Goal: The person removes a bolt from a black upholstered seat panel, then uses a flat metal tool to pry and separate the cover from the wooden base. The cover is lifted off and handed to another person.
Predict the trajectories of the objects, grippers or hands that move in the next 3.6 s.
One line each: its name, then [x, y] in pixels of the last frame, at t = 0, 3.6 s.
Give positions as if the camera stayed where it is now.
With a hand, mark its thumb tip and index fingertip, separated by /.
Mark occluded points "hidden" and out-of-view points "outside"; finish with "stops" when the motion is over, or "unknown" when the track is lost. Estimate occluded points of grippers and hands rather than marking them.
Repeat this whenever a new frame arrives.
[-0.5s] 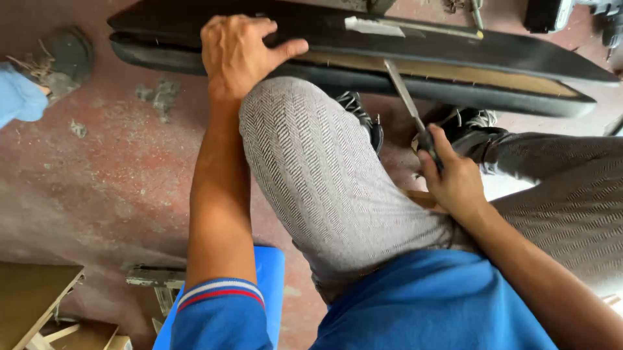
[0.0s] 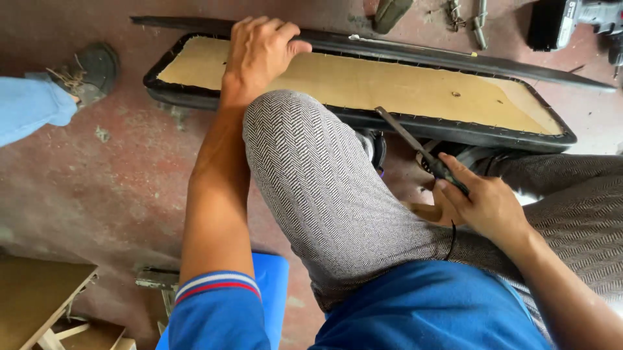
black cover panel with brown backing: [375, 48] outside
left hand: [314, 46]/[294, 35] [409, 120]/[426, 113]
right hand: [442, 186]/[443, 153] outside

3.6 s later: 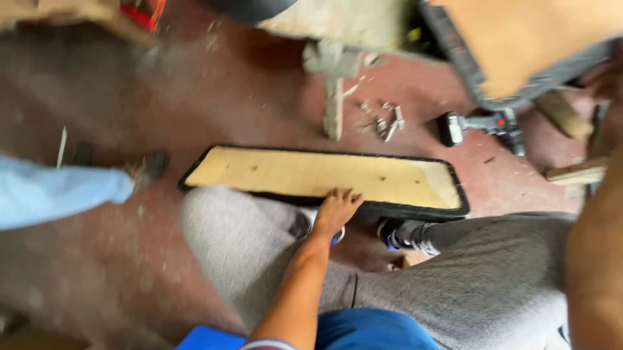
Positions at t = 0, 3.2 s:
black upholstered seat with plywood base: [326, 178] outside

